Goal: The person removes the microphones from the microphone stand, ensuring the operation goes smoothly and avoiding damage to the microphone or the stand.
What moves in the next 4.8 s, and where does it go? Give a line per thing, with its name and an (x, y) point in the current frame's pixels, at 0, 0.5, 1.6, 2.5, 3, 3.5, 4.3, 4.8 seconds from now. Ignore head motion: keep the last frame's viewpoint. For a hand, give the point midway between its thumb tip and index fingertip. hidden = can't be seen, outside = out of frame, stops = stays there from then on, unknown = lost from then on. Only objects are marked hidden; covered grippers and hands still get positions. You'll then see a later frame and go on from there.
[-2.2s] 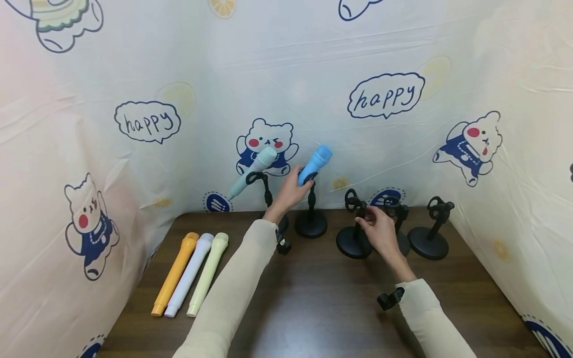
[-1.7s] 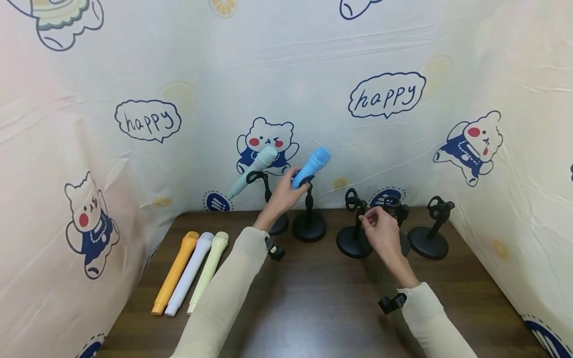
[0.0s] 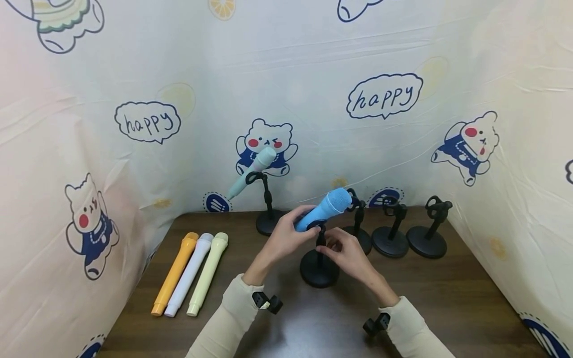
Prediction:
blue microphone: (310, 218) (311, 218) (308, 225) (309, 225) (309, 225) (308, 224) (307, 205) (301, 193)
left hand: (310, 218) (311, 218) (304, 225) (302, 218) (300, 210) (301, 207) (297, 182) (288, 168)

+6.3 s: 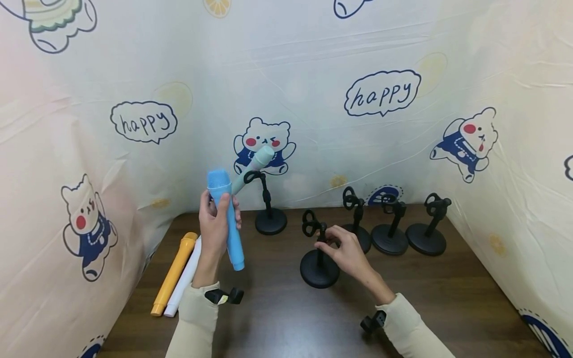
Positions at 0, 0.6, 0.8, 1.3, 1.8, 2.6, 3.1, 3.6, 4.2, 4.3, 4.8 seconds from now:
blue microphone: (229, 221) (229, 242) (228, 250) (231, 264) (233, 270) (239, 250) (239, 248) (235, 257) (228, 272) stops
left hand: (215, 189) (224, 212) (226, 219) (227, 235) (231, 246) (230, 248) (229, 249) (250, 239) (297, 224) (300, 223) (303, 220)

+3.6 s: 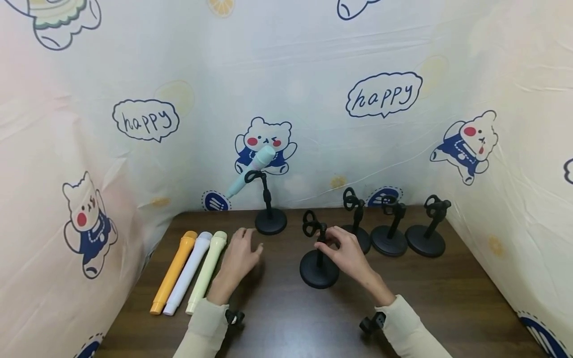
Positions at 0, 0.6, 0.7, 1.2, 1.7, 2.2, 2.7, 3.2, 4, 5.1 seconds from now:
blue microphone: (235, 257) (229, 271) stops
left hand: (250, 238) (298, 224) (300, 223) (304, 220) (304, 221) (304, 221) (304, 223) stops

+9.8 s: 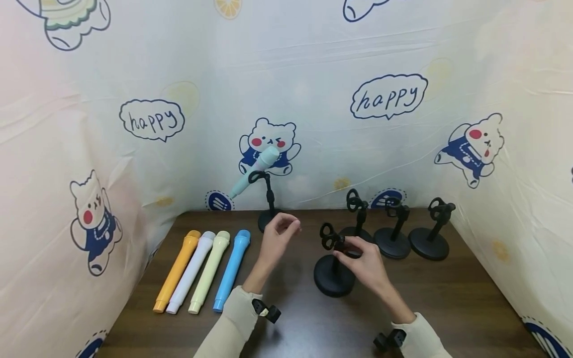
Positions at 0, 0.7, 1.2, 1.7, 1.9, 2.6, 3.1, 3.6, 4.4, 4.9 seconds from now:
black microphone stand: (336, 264) (375, 263) (396, 261) (417, 260) (423, 259) (429, 257) (432, 259) (436, 259) (431, 258) (433, 253)
mint green microphone: (255, 172) (255, 172) (255, 172) (255, 172) (255, 172) (255, 172) (257, 175) (259, 179) (263, 185) (266, 190)
black microphone stand: (271, 206) (271, 206) (271, 206) (271, 206) (271, 206) (273, 207) (275, 210) (277, 213) (282, 219) (285, 224)
left hand: (290, 222) (268, 203) (260, 195) (255, 192) (254, 191) (263, 189) (266, 190) (269, 192) (273, 198) (278, 204)
right hand: (327, 249) (367, 247) (393, 246) (416, 243) (423, 245) (433, 242) (438, 246) (436, 244) (437, 242) (441, 240)

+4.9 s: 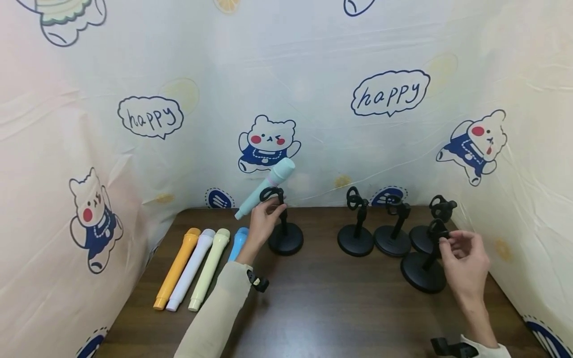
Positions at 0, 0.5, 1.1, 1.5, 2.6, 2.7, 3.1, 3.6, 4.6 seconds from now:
mint green microphone: (266, 188) (277, 195) (296, 203) (304, 208) (305, 207) (305, 207) (305, 207) (304, 208) (303, 218)
black microphone stand: (284, 224) (294, 234) (312, 245) (317, 251) stops
left hand: (277, 202) (290, 212) (310, 220) (314, 225) (289, 217) (289, 209) (301, 205) (302, 210) (298, 214)
right hand: (442, 238) (395, 239) (334, 236) (312, 239) (307, 234) stops

